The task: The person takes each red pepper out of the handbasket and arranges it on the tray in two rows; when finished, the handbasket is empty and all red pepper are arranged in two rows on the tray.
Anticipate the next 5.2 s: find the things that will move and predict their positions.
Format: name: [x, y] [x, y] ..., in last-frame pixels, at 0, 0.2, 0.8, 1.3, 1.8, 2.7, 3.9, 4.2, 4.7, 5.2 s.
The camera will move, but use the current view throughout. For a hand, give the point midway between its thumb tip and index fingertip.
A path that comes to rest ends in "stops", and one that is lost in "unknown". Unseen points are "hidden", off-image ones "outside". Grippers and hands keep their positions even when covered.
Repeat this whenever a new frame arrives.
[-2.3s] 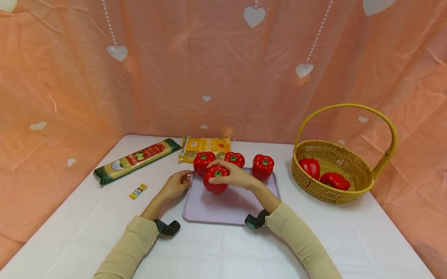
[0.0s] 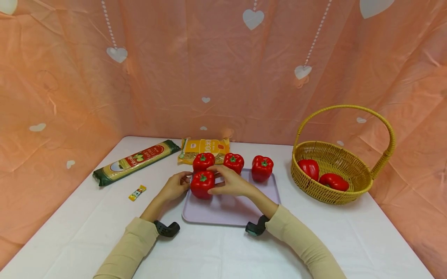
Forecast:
red bell pepper: [308, 170] [308, 170] [308, 170] [308, 170] [308, 170] [308, 170] [308, 170] [308, 169] [313, 162] [318, 154]
right hand: [205, 181] [204, 180] [203, 180] [216, 170] [268, 145] [316, 141] [308, 160] [308, 162] [314, 153] [318, 149]

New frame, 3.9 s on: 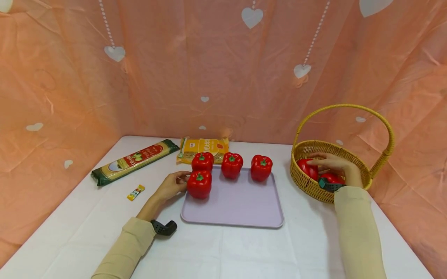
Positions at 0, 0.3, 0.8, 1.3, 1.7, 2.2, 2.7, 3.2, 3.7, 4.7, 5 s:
red bell pepper: [307, 169] [308, 169] [312, 162] [317, 154] [308, 153] [280, 161] [254, 176] [240, 183] [235, 186] stops
right hand: [307, 160] [307, 161] [313, 153] [317, 149] [308, 150] [280, 159] [251, 174] [237, 182] [233, 184] [238, 184] [237, 184]

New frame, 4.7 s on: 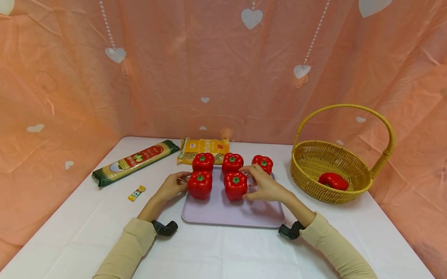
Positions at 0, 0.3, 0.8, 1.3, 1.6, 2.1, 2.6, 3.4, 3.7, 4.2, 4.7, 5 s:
red bell pepper: [333, 182] [333, 182] [333, 182] [333, 182] [333, 182] [333, 182] [333, 182] [333, 182] [331, 181] [330, 176] [330, 160] [325, 156]
right hand: [239, 184] [238, 184] [238, 183] [246, 175] [268, 161] [306, 150] [318, 159] [321, 171] [321, 175] [324, 168] [328, 154] [323, 150]

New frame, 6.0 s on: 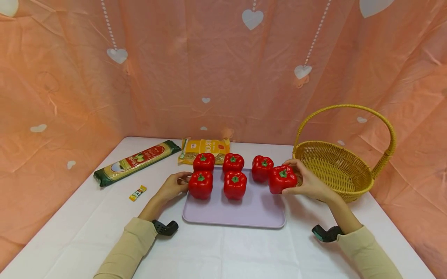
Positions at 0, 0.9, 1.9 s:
red bell pepper: [283, 179] [267, 187] hidden
right hand: [281, 178] [266, 184] unknown

